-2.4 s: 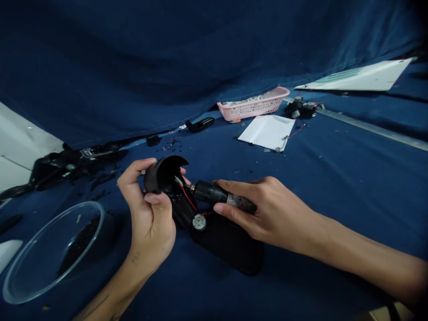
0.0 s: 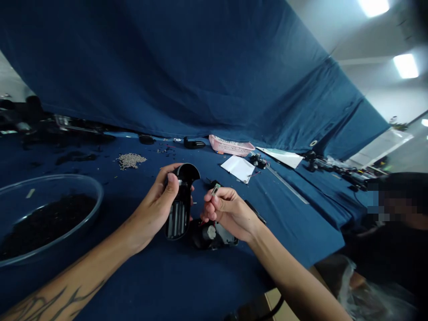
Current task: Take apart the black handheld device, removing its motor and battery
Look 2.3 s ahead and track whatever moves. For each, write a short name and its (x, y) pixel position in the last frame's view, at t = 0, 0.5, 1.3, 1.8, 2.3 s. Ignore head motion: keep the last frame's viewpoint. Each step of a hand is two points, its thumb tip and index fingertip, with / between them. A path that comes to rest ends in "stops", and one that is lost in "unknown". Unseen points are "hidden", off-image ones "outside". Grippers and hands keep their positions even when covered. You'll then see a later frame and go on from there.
black battery compartment shell: (181, 202) (174, 197) (161, 190) (163, 192) (170, 203)
black casing half with motor: (217, 236) (217, 236) (215, 233) (242, 213) (230, 210)
small green circuit board: (215, 191) (203, 192) (157, 243) (200, 180) (218, 180)
left hand: (180, 172)/(184, 167) (170, 163)/(184, 176) (165, 166)/(168, 168) (169, 173)/(167, 169) (180, 169)/(187, 185)
right hand: (211, 197)/(205, 200) (206, 200)/(198, 200) (204, 254)/(200, 227) (244, 201)/(232, 212) (229, 215)/(227, 195)

